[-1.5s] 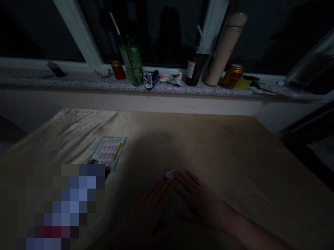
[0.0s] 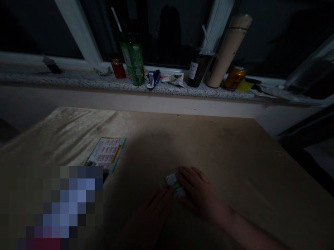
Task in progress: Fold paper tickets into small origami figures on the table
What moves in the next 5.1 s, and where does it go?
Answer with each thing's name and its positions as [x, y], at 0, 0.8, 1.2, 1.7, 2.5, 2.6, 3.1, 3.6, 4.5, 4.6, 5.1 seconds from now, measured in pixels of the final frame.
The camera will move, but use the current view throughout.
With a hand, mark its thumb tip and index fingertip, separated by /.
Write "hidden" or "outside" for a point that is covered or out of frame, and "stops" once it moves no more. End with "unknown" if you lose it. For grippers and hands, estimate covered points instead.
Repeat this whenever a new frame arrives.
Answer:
left hand: outside/[178, 196] outside/[179, 199] [175, 247]/[178, 197] [179, 249]/[177, 199] [168, 225]/[177, 202] [167, 222]/[177, 204] [166, 222]/[176, 197] [168, 228]/[177, 196] [177, 232]/[183, 189] [174, 231]/[182, 189] [174, 235]/[180, 190]
right hand: [182, 198]/[176, 176] [184, 205]/[176, 182] [191, 208]/[177, 191] [192, 207]/[179, 196] [184, 204]/[177, 197] [181, 203]/[175, 194] [187, 190]/[180, 184] [177, 163]/[177, 165] [168, 169]/[161, 155] [167, 173]/[160, 157] [181, 180]/[174, 170]

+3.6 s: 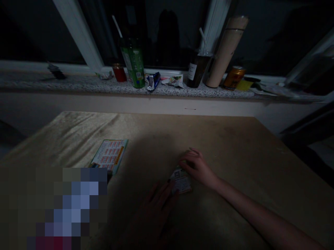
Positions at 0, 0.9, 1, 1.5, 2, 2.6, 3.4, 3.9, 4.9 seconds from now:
folded paper ticket: [181, 181] [182, 186] [183, 188] [180, 183] [178, 183] [177, 183] [175, 180] stops
left hand: [172, 228]/[180, 195] [181, 231]/[186, 188] [178, 231]/[184, 189] [178, 234]/[183, 189] [178, 234]/[182, 189] [181, 247]/[181, 194] [176, 229]/[179, 190] [175, 236]/[182, 193] [179, 235]/[183, 192]
right hand: [179, 163]/[179, 165] [171, 169]/[163, 156] [170, 173]/[162, 157] [184, 179]/[176, 170] [192, 199]/[183, 185] [189, 196]/[182, 189] [179, 180]/[187, 179] [180, 177]/[186, 178] [179, 177]/[185, 178]

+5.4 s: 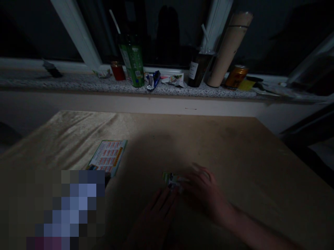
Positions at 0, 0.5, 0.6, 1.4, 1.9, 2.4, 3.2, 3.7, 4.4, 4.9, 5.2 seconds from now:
left hand: [182, 243]/[182, 197] [179, 229]/[183, 197] [179, 231]/[183, 197] [178, 224]/[184, 198] [178, 233]/[182, 198] [179, 242]/[181, 200] [179, 242]/[182, 201] [180, 239]/[185, 198] [180, 237]/[183, 196] stops
right hand: [186, 193]/[180, 185] [194, 209]/[181, 191] [194, 207]/[181, 191] [189, 214]/[177, 193] [192, 212]/[181, 193] [196, 203]/[185, 188] [195, 203]/[187, 184] [196, 199]/[188, 184] [184, 179]/[177, 173] [187, 183]/[177, 176] [185, 182]/[177, 177]

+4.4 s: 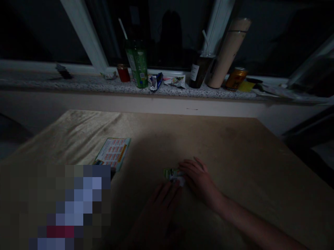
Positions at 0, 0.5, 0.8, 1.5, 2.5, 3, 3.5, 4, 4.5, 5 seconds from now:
left hand: [180, 229]/[184, 190] [179, 228]/[184, 190] [179, 227]/[182, 188] [175, 216]/[179, 184] [179, 226]/[184, 191] [179, 225]/[182, 190] [179, 223]/[182, 186] [181, 218]/[178, 180] [181, 212]/[177, 176] [180, 208]/[179, 176]
right hand: [185, 176]/[178, 169] [187, 179]/[178, 172] [186, 178]/[178, 173] [189, 181]/[178, 170] [186, 187]/[177, 183] [186, 194]/[176, 182] [185, 197]/[177, 182] [182, 200]/[176, 176] [183, 195]/[177, 176] [188, 190]/[182, 177]

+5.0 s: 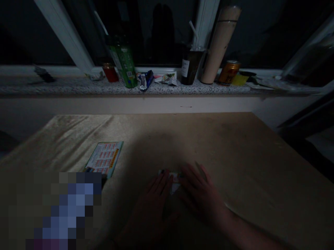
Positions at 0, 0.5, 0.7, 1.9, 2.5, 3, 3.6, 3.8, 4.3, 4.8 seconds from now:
folded paper ticket: [173, 181] [173, 181] [173, 181] [171, 184] [174, 181] [173, 183] [170, 179] [168, 177] stops
left hand: [176, 212]/[174, 179] [177, 214]/[174, 178] [179, 216]/[174, 178] [166, 184]/[168, 174] [166, 193]/[176, 190] [167, 196]/[173, 185] [166, 186]/[171, 181] [165, 182]/[169, 175] [183, 226]/[180, 192] [181, 226]/[172, 187]
right hand: [184, 193]/[177, 179] [188, 186]/[181, 181] [188, 186]/[180, 180] [183, 183]/[180, 171] [186, 187]/[182, 188] [184, 188]/[182, 189] [171, 185]/[173, 180] [173, 184]/[172, 182] [175, 181]/[174, 182] [172, 181]/[174, 181]

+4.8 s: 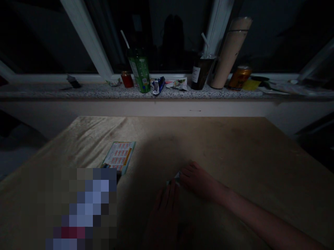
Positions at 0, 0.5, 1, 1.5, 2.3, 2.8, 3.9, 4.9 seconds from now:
folded paper ticket: [175, 179] [177, 178] [180, 179] [180, 179] [181, 179] [182, 179] [180, 182] [187, 195]
left hand: [190, 227]/[181, 187] [190, 231]/[182, 186] [190, 229]/[182, 187] [191, 228]/[181, 188] [185, 225]/[181, 185] [184, 225]/[180, 185] [174, 188]/[173, 170] [180, 198]/[186, 192]
right hand: [181, 182]/[183, 182] [181, 183]/[182, 182] [191, 202]/[184, 187] [194, 195]/[185, 187] [200, 194]/[191, 184] [203, 195]/[191, 184] [201, 195]/[190, 185] [200, 191]/[196, 188]

